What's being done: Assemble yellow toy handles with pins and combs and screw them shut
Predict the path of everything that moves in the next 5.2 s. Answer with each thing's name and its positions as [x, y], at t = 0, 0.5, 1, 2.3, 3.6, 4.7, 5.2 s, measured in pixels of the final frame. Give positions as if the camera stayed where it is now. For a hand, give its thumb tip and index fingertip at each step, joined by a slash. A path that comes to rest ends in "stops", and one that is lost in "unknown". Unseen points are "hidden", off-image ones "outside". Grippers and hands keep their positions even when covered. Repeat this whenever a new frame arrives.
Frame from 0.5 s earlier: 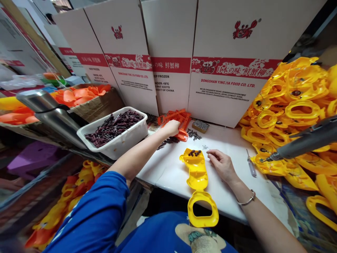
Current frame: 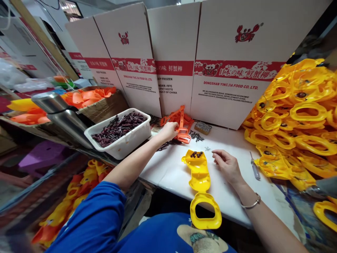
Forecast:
orange plastic comb lever: [182, 128] [182, 132] [191, 129] [213, 181] [210, 183] [210, 184] [207, 184]
yellow toy shell with loop handle: [201, 184] [201, 184] [201, 184] [201, 184] [203, 189] [203, 190] [203, 192]
left hand: [181, 130]/[180, 127] [183, 131]/[180, 129] [189, 142]/[190, 138] [194, 159]/[197, 151] [192, 158]/[194, 156] [194, 159]/[195, 160] [197, 159]/[197, 160]
right hand: [213, 154]/[211, 153] [215, 153]/[213, 151] [209, 147]/[207, 144] [213, 186]/[208, 175] [210, 183]/[206, 174] [210, 182]/[205, 173] [208, 186]/[204, 175]

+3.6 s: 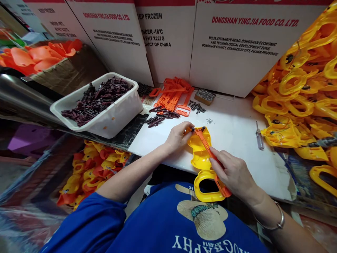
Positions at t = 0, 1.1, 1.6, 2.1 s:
right hand: [213, 158]/[208, 148] [213, 157]/[207, 148] [210, 160]/[206, 149] [209, 166]/[203, 155]

